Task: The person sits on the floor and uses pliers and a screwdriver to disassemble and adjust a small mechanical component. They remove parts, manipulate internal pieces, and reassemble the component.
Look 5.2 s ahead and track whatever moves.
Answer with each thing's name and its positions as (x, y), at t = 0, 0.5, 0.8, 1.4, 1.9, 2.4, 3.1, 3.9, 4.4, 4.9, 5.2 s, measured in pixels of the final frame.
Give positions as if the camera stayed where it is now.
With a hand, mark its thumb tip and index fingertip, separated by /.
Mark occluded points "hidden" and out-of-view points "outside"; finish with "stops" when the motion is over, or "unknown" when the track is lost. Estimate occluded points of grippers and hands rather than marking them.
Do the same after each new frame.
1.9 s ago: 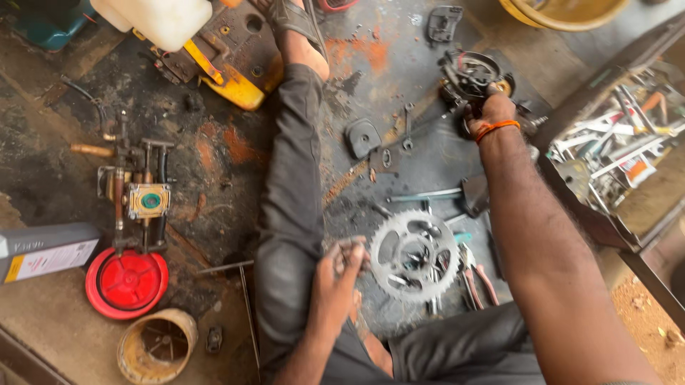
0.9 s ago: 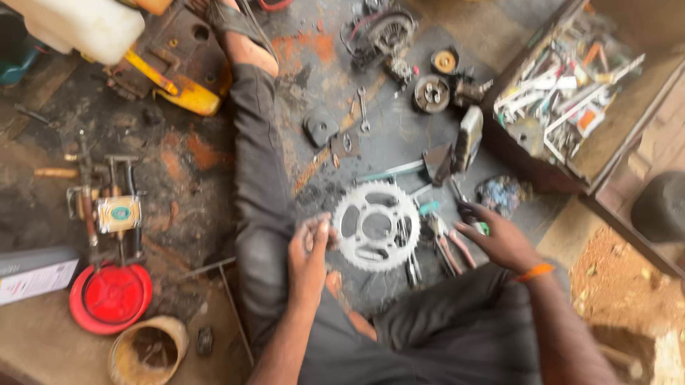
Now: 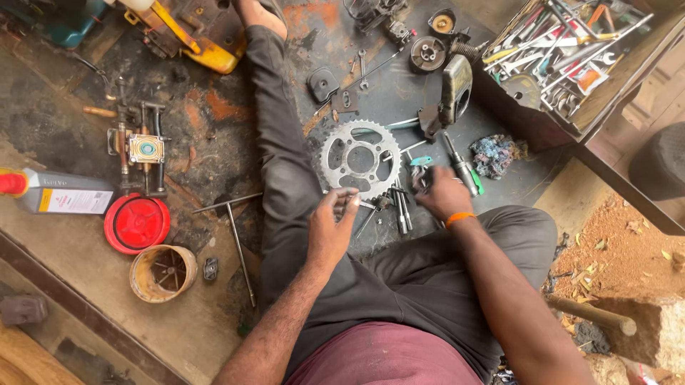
small metal bearing housing: (422, 180) (372, 187) (368, 187) (372, 189) stops
small green-handled blade tool: (475, 180) (475, 180) (477, 172) (469, 180) (445, 182) (396, 183) (393, 182) (393, 182) (394, 183) (407, 192) (414, 191)
left hand: (358, 199)/(355, 193) (389, 209)/(350, 159) (394, 214)/(349, 162) (387, 206)/(359, 160) (393, 205)/(363, 170) (394, 210)/(364, 171) (395, 206)/(365, 174) (391, 206)/(365, 174) (392, 211)/(363, 174) (391, 207)/(362, 170) (391, 206)/(362, 171)
right hand: (419, 198)/(434, 171) (392, 208)/(402, 167) (482, 179)/(488, 172) (472, 190)/(484, 177) (449, 169)/(433, 171) (398, 178)/(400, 182) (393, 179)/(403, 184) (393, 182)/(400, 184) (393, 185)/(401, 184) (409, 183)/(399, 182) (426, 180)/(399, 178)

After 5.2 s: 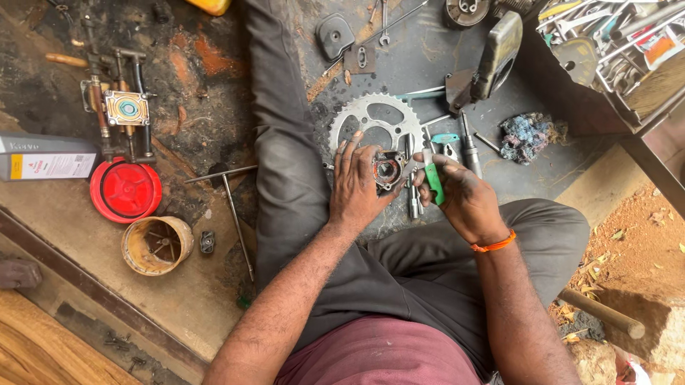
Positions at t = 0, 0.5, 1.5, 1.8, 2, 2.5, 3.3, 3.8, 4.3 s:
small metal bearing housing: (387, 170) (388, 170) (393, 169) (396, 170) (397, 168) (389, 170) (356, 172) (370, 186) (367, 185)
small green-handled blade tool: (432, 179) (430, 180) (405, 159) (406, 156) (409, 154) (431, 175) (425, 207) stops
pink-handled pliers: (452, 158) (452, 158) (452, 158) (452, 158) (452, 158) (452, 158) (452, 158) (435, 192) (456, 233)
left hand: (402, 186)/(374, 145) (402, 187)/(374, 146) (400, 187)/(374, 144) (403, 187)/(372, 142) (402, 186)/(374, 142) (402, 186)/(372, 146) (374, 191)/(337, 150) (314, 191)/(342, 154) (332, 190)/(355, 180)
right hand: (449, 167)/(417, 160) (445, 163)/(412, 160) (404, 155)/(413, 158) (405, 157)/(417, 159) (406, 158)/(416, 159) (429, 162)/(426, 172) (457, 166)/(472, 162) (437, 184)/(463, 180) (481, 171)/(475, 168)

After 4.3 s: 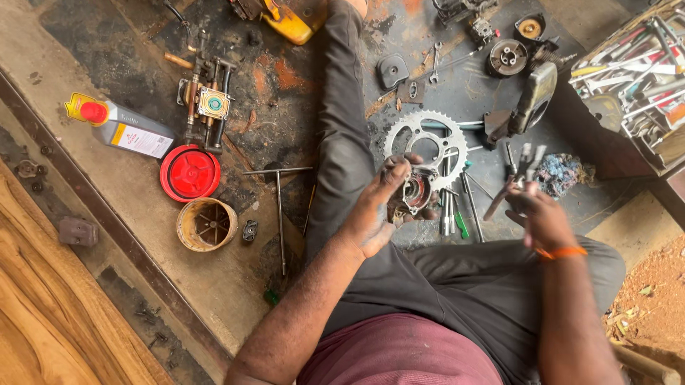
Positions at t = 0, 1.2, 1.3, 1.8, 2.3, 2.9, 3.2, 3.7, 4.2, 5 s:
small metal bearing housing: (414, 190) (430, 216) (434, 216) (390, 186) (422, 188) (412, 188) (407, 188) (400, 188) (400, 188) (399, 196)
pink-handled pliers: (519, 187) (464, 306) (465, 306) (494, 306) (499, 274) (480, 263) (446, 273) (446, 239) (457, 236) (529, 261)
left hand: (402, 168)/(419, 165) (460, 231)/(459, 212) (465, 236)/(461, 210) (400, 170)/(408, 165) (420, 154)/(416, 159) (435, 205)/(436, 195) (423, 226)/(426, 217) (236, 227)/(226, 223) (192, 231)/(186, 230) (407, 210)/(389, 182)
right hand: (518, 192)/(510, 191) (476, 316)/(453, 323) (471, 321)/(455, 323) (500, 330)/(470, 321) (502, 297)/(471, 289) (483, 282)/(454, 277) (481, 277)/(459, 271) (456, 213)/(443, 226) (490, 197)/(464, 197) (528, 273)/(505, 260)

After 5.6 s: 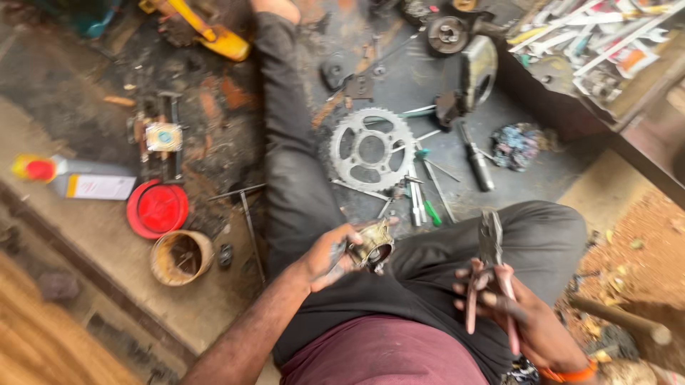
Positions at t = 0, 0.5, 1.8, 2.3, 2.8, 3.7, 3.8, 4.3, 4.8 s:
small metal bearing housing: (372, 246) (371, 238) (295, 169) (336, 186) (360, 197) (366, 212) (366, 205) (370, 199) (364, 202)
pink-handled pliers: (490, 267) (449, 293) (433, 287) (462, 262) (421, 278) (416, 282) (418, 280) (445, 257) (444, 269)
left hand: (363, 228)/(392, 224) (355, 204)/(387, 214) (353, 182)/(363, 166) (314, 177)/(338, 165) (364, 198)/(370, 190) (378, 221)/(381, 201) (374, 209)/(378, 192) (371, 191)/(373, 180) (366, 198)/(369, 187)
right hand: (488, 293)/(473, 265) (469, 329)/(437, 304) (456, 303)/(440, 308) (457, 298)/(451, 276) (437, 313)/(419, 290) (426, 309)/(403, 299) (425, 308)/(415, 294) (464, 297)/(469, 264) (456, 298)/(461, 274)

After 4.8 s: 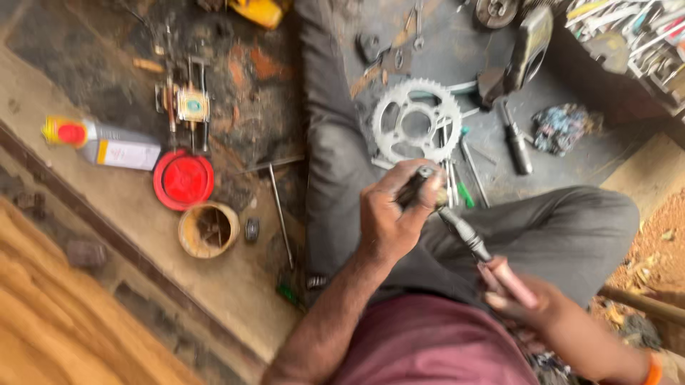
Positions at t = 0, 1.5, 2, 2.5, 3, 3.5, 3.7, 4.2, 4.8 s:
small metal bearing housing: (422, 187) (403, 200) (412, 201) (410, 205) (416, 206) (421, 205) (416, 207) stops
pink-handled pliers: (487, 261) (461, 277) (461, 276) (457, 283) (460, 284) (461, 284) (460, 283) (463, 286) (468, 282)
left hand: (437, 182)/(438, 170) (385, 157)/(420, 170) (396, 157)/(426, 174) (398, 157)/(423, 181) (405, 154)/(426, 184) (411, 153)/(433, 183) (407, 153)/(430, 187) (409, 155)/(430, 185) (400, 154)/(425, 187)
right hand: (501, 291)/(503, 267) (477, 318)/(439, 295) (469, 305)/(437, 297) (462, 310)/(439, 293) (461, 316)/(438, 299) (454, 305)/(442, 286) (457, 324)/(441, 307) (461, 316)/(444, 301) (471, 312)/(450, 298)

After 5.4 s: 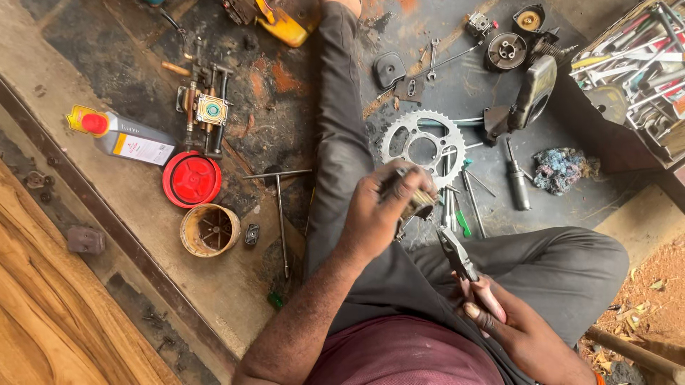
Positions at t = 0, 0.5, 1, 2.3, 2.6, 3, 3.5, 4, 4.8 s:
small metal bearing housing: (413, 197) (425, 210) (424, 206) (402, 165) stops
pink-handled pliers: (470, 278) (469, 280) (463, 279) (479, 271) (458, 280) (432, 270) (397, 236) (480, 236) (509, 273)
left hand: (416, 176)/(427, 187) (454, 209)/(446, 198) (453, 214)/(442, 203) (396, 143)/(387, 138) (419, 233)/(431, 226) (375, 233)/(382, 226) (204, 238)/(196, 238) (200, 228)/(192, 230) (409, 192)/(409, 160)
right hand: (470, 307)/(457, 283) (477, 310)/(458, 290) (460, 307)/(453, 289) (471, 295)/(454, 285) (455, 307)/(442, 290) (436, 289)/(426, 283) (410, 253)/(399, 243) (445, 250)/(442, 242) (506, 288)/(491, 279)

